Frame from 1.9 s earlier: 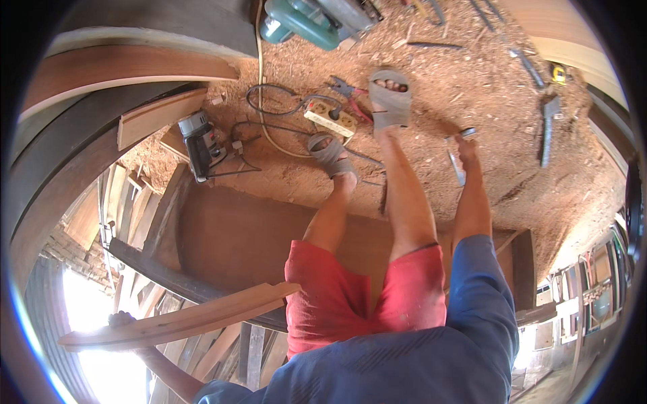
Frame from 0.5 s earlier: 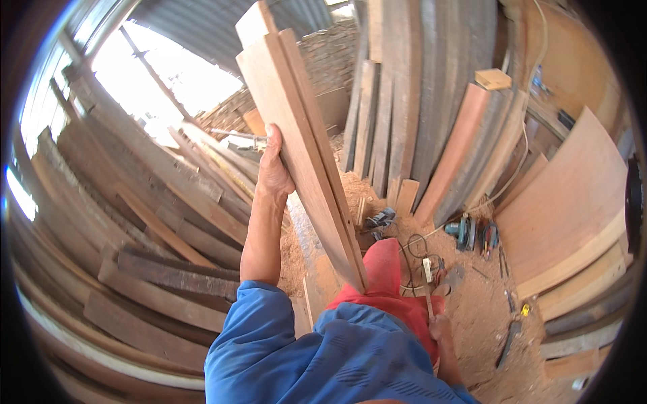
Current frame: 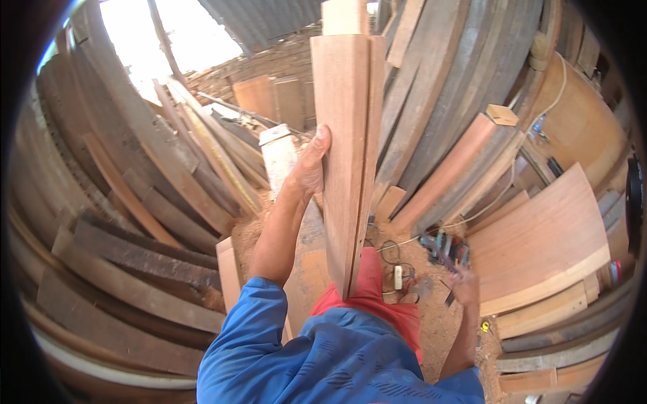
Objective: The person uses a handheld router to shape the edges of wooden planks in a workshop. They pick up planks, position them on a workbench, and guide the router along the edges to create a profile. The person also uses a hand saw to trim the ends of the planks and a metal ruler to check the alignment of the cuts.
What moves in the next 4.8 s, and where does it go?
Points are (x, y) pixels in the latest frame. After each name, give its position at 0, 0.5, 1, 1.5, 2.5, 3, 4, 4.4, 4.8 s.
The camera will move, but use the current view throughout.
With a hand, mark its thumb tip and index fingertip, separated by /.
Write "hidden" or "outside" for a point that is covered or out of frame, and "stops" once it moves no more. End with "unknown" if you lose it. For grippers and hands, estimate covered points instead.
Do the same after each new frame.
short wooden plank with tenon ends: (346, 167) (367, 166) (376, 164) (374, 164) (373, 168) (370, 168) (366, 168) stops
metal try square with black handle: (448, 265) (497, 210) (491, 198) (488, 196) (479, 176) (474, 170) (471, 167) stops
left hand: (318, 131)/(348, 124) (350, 124)/(368, 127) (362, 120)/(367, 127) (359, 119)/(368, 125) (361, 116)/(370, 125) (356, 114)/(369, 124) (353, 113)/(371, 125) (350, 114)/(367, 125) (349, 114)/(364, 126)
right hand: (457, 275)/(454, 270) (549, 244)/(552, 239) (538, 227)/(540, 222) (533, 221)/(534, 218) (522, 195)/(522, 194) (517, 187)/(518, 188) (514, 184)/(514, 184) unknown

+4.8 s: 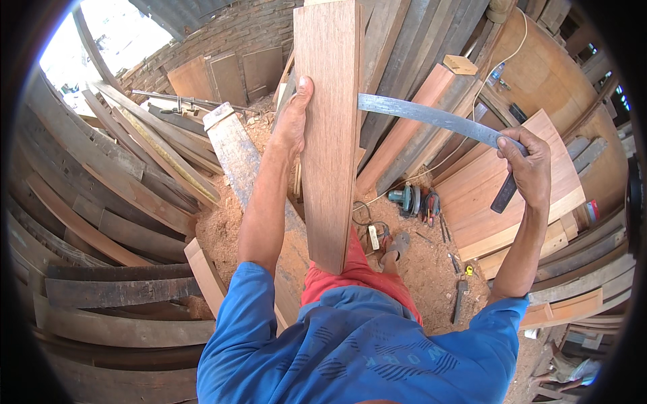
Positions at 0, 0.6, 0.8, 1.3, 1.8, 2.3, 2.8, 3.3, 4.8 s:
short wooden plank with tenon ends: (330, 137) (334, 137) (335, 137) (339, 137) (339, 137) (337, 138) (336, 138) (309, 126) (458, 177)
metal try square with black handle: (449, 121) (453, 123) (454, 123) (457, 125) (457, 124) (456, 124) (456, 123) (462, 150) hidden
left hand: (306, 78)/(322, 90) (312, 78)/(328, 88) (314, 77)/(330, 87) (319, 77)/(331, 87) (321, 78)/(331, 89) (316, 78)/(328, 89) (314, 77)/(330, 87) (287, 108)/(302, 101) (406, 165)/(416, 155)

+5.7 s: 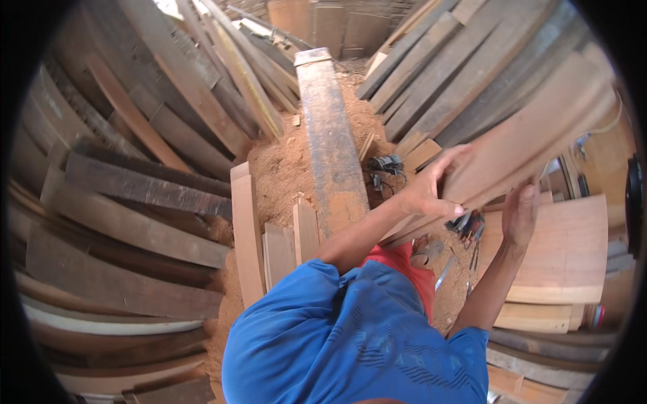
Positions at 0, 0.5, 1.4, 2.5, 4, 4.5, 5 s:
short wooden plank with tenon ends: (500, 162) (266, 170) (292, 211) (301, 208) (306, 223) stops
long grooved plank with mortises: (249, 252) (249, 252) (249, 252) (249, 252) (249, 252) (249, 252) (269, 400)
left hand: (459, 212)/(467, 147) (267, 162)/(258, 149) (318, 241)/(297, 225) (315, 226)/(298, 221) (359, 198)/(341, 185) (373, 315)/(369, 311) (288, 379)/(271, 379)
right hand: (529, 189)/(523, 160) (435, 237)/(433, 240) (429, 257)/(428, 263) (425, 256)/(425, 258) (433, 277)/(433, 279) (402, 269)/(398, 256) (379, 307)/(366, 279)

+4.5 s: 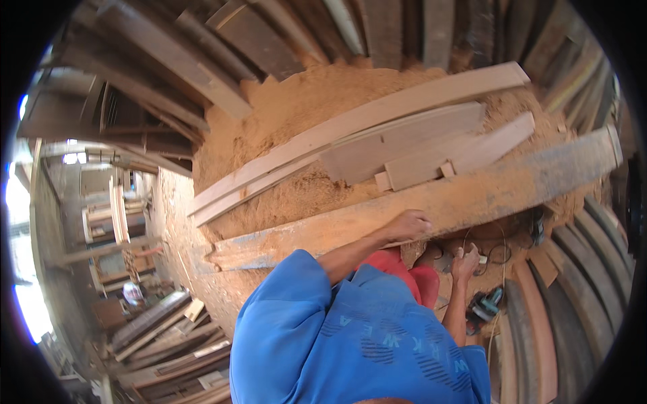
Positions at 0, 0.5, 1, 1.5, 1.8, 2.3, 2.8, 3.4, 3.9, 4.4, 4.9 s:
long grooved plank with mortises: (339, 127) (315, 137) (337, 131) (343, 130) (341, 130) (332, 132) (304, 194) (342, 225) (326, 228) (302, 240) (306, 243)
left hand: (429, 227)/(431, 222) (329, 150)/(323, 134) (340, 149)/(337, 122) (334, 148)/(327, 122) (328, 143)/(328, 126) (316, 154)/(320, 133) (312, 202)/(321, 181) (348, 231)/(350, 219) (354, 235)/(353, 223) (347, 255)/(347, 244) (368, 267)/(349, 257)
right hand: (462, 252)/(473, 246) (426, 232)/(454, 215) (424, 236)/(453, 220) (422, 236)/(451, 220) (420, 234)/(450, 219) (441, 186)/(460, 184) (452, 156)/(454, 146) (464, 220)/(461, 230) (401, 234)/(410, 212) (362, 270)/(363, 257) (413, 285)/(410, 266)

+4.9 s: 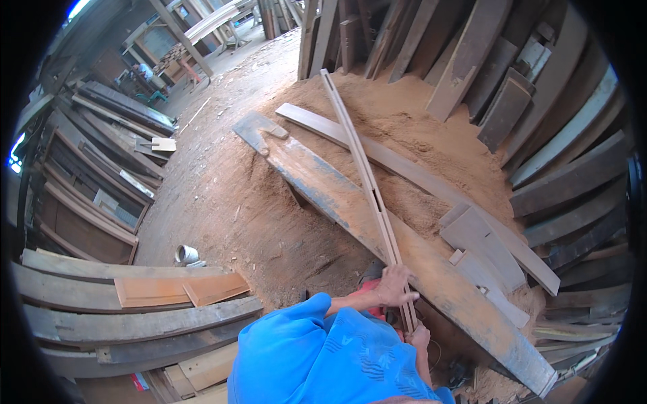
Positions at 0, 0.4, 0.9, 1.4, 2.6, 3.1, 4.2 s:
long grooved plank with mortises: (386, 230) (386, 219) (384, 215) (364, 202) (260, 131) (443, 237) (436, 308)
left hand: (413, 293)/(408, 274) (401, 247)/(392, 248) (400, 222)/(390, 221) (381, 223)/(375, 205) (227, 153)/(219, 114) (393, 224)/(403, 217) (348, 267)/(339, 277)
right hand: (407, 333)/(415, 320) (406, 330)/(415, 316) (402, 331)/(412, 323) (402, 331)/(413, 322) (333, 240)/(335, 194) (495, 224)/(490, 188) (461, 325)/(460, 310)

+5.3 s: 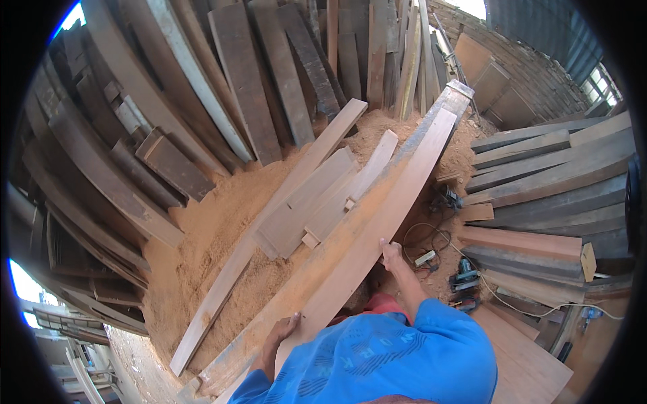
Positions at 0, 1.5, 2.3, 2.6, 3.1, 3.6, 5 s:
long grooved plank with mortises: (349, 273) (362, 241) (335, 280) (343, 263) (336, 225) stops
left hand: (297, 313)/(295, 320) (335, 300)/(323, 269) (315, 317)/(306, 293) (313, 317)/(304, 291) (342, 315)/(346, 299) (355, 275)/(355, 251) (379, 233)/(377, 206)
right hand: (380, 238)/(380, 242) (395, 228)/(396, 233) (375, 286)/(379, 290) (379, 307)/(382, 307) (391, 352)/(385, 350) (416, 344)/(410, 346) (441, 290)/(438, 294)

